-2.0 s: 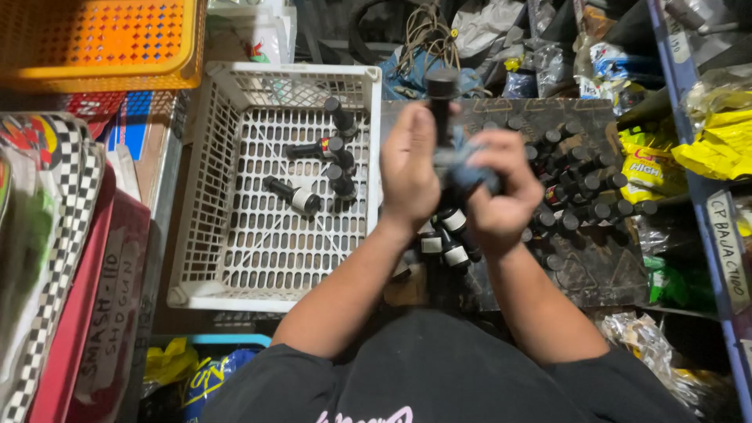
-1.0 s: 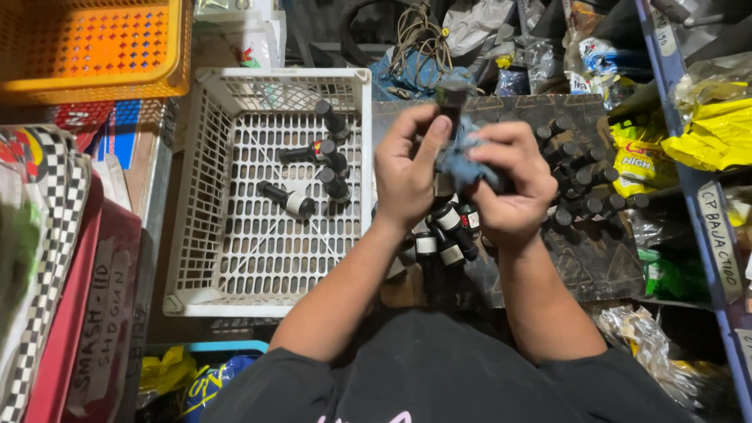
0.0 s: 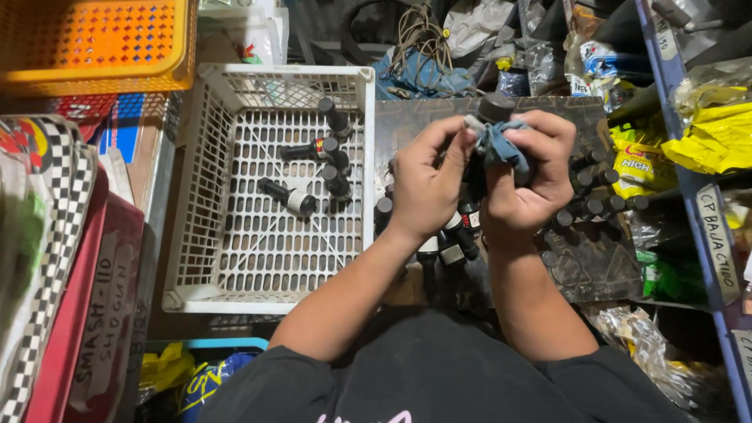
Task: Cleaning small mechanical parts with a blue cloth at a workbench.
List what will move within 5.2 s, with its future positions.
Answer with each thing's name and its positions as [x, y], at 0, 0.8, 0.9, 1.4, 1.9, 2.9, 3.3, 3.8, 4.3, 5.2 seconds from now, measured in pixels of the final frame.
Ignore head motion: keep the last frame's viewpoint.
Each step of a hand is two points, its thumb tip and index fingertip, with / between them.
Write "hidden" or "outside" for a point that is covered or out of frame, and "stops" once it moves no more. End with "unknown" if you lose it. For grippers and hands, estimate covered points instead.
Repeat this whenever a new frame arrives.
blue cloth: [499, 143] [497, 163] [495, 165] [485, 177] [477, 199] [371, 175] [343, 178] [370, 174] [459, 180] [459, 125]
small black bottle: [486, 132] [487, 135] [491, 134] [477, 138] [485, 140] [327, 146] [324, 190] [330, 194] stops
left hand: [470, 133]/[477, 126] [485, 137]/[476, 126] [480, 135]/[481, 126] [479, 147]/[474, 129] [480, 137]/[476, 109] [323, 147]/[340, 129] [335, 199]/[328, 167] [357, 194]/[356, 162] [451, 189]/[439, 180] [447, 115]/[467, 85]
right hand: [492, 143]/[501, 137] [487, 147]/[498, 146] [486, 152]/[501, 154] [478, 171]/[488, 164] [470, 199]/[475, 192] [371, 180]/[375, 172] [345, 187]/[323, 157] [371, 185]/[358, 164] [451, 189]/[451, 169] [446, 186]/[461, 130]

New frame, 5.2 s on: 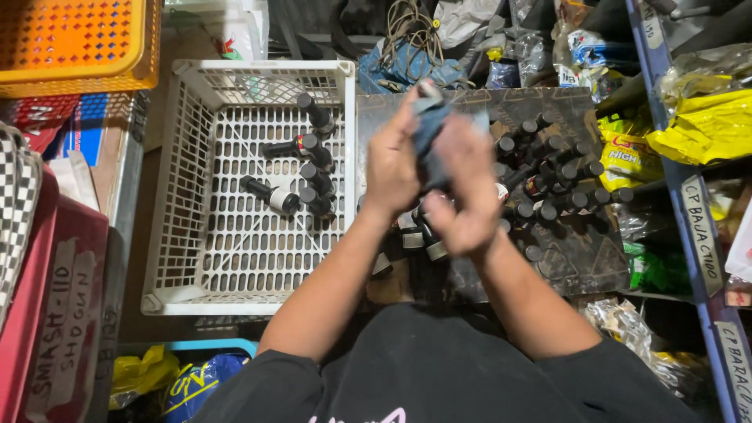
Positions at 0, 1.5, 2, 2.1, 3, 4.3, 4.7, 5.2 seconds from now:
blue cloth: [431, 132] [421, 151] [411, 146] [414, 165] [436, 120] [447, 156] [439, 155] [436, 187]
small black bottle: [423, 129] [405, 140] [417, 137] [411, 142] [414, 137] [420, 130] [424, 132] [427, 137]
left hand: [422, 120]/[442, 88] [389, 128]/[413, 120] [400, 144]/[423, 130] [408, 142]/[418, 136] [416, 134]/[410, 120] [425, 138]/[422, 125] [418, 131]/[431, 120] [425, 138]/[420, 125]
right hand: [421, 194]/[433, 137] [424, 178]/[435, 152] [417, 171]/[422, 155] [416, 205]/[416, 182] [434, 157]/[446, 132] [436, 159]/[463, 128] [441, 153]/[461, 129] [424, 198]/[434, 177]

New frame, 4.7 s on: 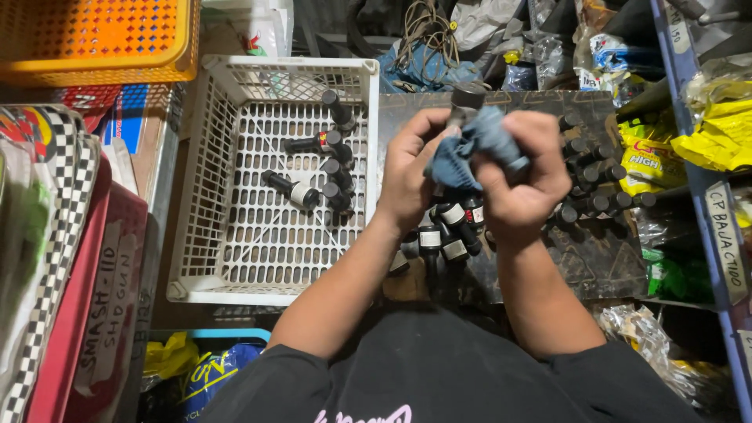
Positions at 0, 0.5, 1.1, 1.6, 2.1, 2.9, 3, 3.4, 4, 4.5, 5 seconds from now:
blue cloth: [472, 150] [467, 183] [470, 166] [458, 174] [470, 160] [418, 163] [393, 153] [353, 202] [367, 205] [472, 183] [504, 182]
small black bottle: [459, 127] [462, 133] [436, 128] [438, 112] [463, 124] [377, 146] [359, 152] [333, 185] [351, 206] [364, 222] [364, 222]
left hand: [454, 126]/[466, 116] [460, 133]/[454, 120] [455, 132]/[442, 123] [444, 119]/[444, 119] [446, 116]/[470, 118] [387, 147]/[397, 131] [365, 151]/[369, 130] [337, 195]/[332, 167] [349, 199]/[346, 166] [455, 173]/[459, 148] [502, 187]/[504, 155]
right hand: [474, 149]/[497, 125] [454, 194]/[466, 173] [455, 172]/[476, 150] [453, 182]/[472, 162] [454, 165]/[476, 151] [392, 158]/[403, 144] [383, 156]/[397, 124] [327, 187]/[325, 168] [347, 188]/[343, 175] [456, 167]/[459, 153] [500, 186]/[506, 170]

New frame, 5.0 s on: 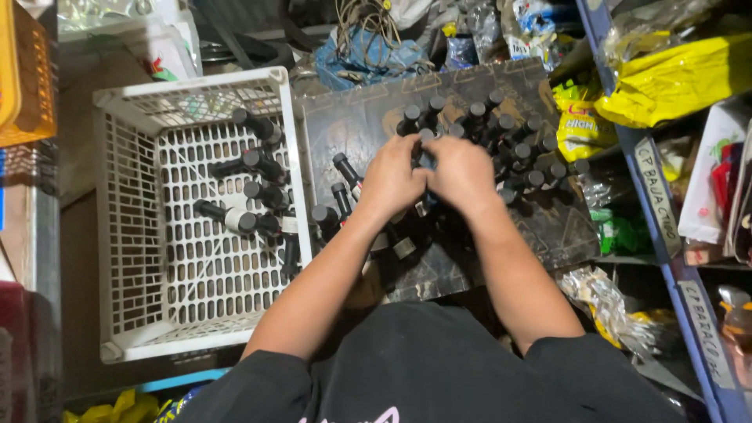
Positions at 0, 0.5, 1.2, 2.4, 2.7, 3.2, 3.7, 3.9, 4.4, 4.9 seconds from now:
blue cloth: [428, 165] [441, 125] [402, 125] [387, 127] [384, 155] [394, 125] [388, 137] [398, 177] [408, 107] [375, 161]
small black bottle: [422, 150] [418, 121] [382, 138] [345, 126] [368, 121] [372, 151] [351, 123] [383, 136] [380, 134] [350, 128]
left hand: [420, 172]/[418, 139] [412, 143]/[417, 100] [355, 150]/[382, 87] [351, 139]/[346, 129] [353, 124]/[375, 118] [358, 125]/[381, 124] [346, 126]/[357, 120] [373, 144]/[388, 138] [372, 136]/[394, 134] [332, 128]/[352, 121]
right hand: [424, 170]/[427, 152] [444, 91]/[457, 68] [403, 132]/[407, 111] [370, 137]/[397, 101] [374, 185]/[381, 158] [393, 159]/[415, 104] [381, 145]/[390, 116] [384, 181]/[403, 172] [391, 144]/[418, 98] [354, 190]/[372, 151]

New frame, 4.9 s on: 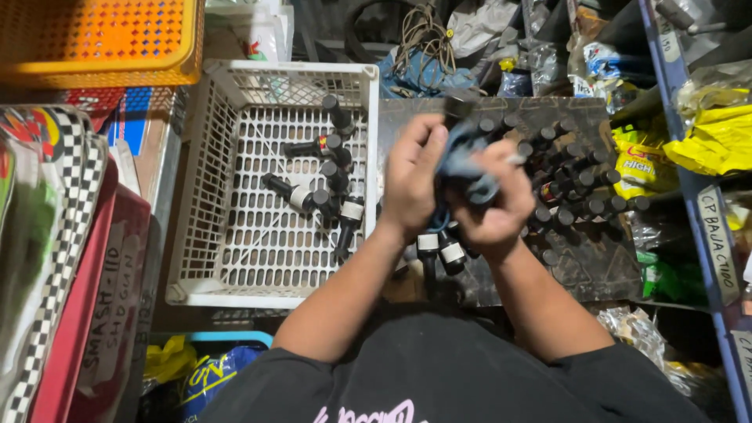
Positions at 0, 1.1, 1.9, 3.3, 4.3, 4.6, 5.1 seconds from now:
blue cloth: [465, 168] [469, 186] [454, 202] [464, 196] [452, 194] [444, 202] [509, 127]
small black bottle: [452, 133] [454, 133] [454, 143] [439, 134] [453, 135] [449, 130] [467, 143]
left hand: [438, 130]/[454, 127] [466, 147]/[447, 119] [451, 141]/[436, 118] [469, 152]/[455, 133] [441, 135]/[464, 119] [450, 131]/[447, 96] [490, 161]/[470, 135]
right hand: [440, 191]/[464, 158] [445, 182]/[465, 188] [442, 205]/[461, 201] [453, 190]/[470, 198] [468, 232]/[456, 179] [434, 198]/[448, 195] [473, 147]/[484, 132]

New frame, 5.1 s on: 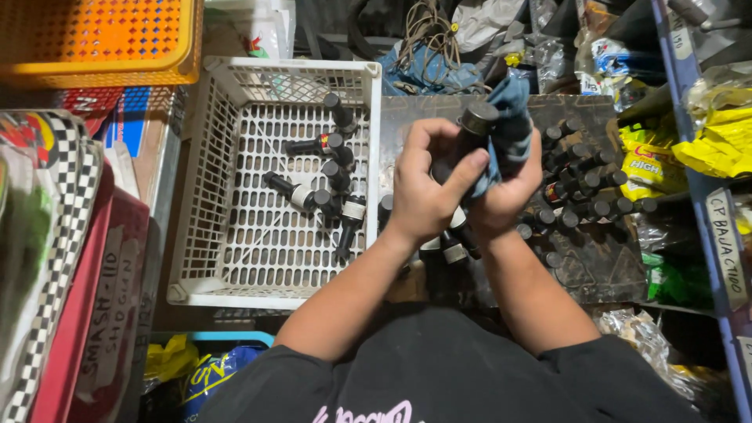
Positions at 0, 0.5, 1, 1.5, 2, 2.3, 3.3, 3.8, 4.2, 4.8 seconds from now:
blue cloth: [508, 127] [458, 186] [504, 172] [491, 159] [447, 183] [484, 147] [466, 175] [470, 191] [512, 155] [461, 193]
small black bottle: [465, 143] [438, 132] [476, 157] [469, 148] [442, 136] [437, 144] [474, 135] [473, 140] [484, 141] [464, 128]
left hand: [489, 162]/[469, 135] [446, 143]/[430, 124] [476, 158]/[464, 153] [468, 149]/[469, 140] [433, 132]/[450, 130] [464, 156]/[425, 135] [477, 137]/[461, 133] [472, 142]/[475, 144] [474, 146]/[479, 136] [467, 138]/[461, 115]
right hand: [472, 148]/[483, 132] [447, 185]/[459, 178] [485, 179]/[484, 178] [456, 151]/[468, 146] [436, 188]/[457, 177] [459, 165]/[473, 154] [462, 179]/[480, 177] [481, 171]/[496, 164] [499, 179]/[511, 160] [472, 199]/[460, 193]

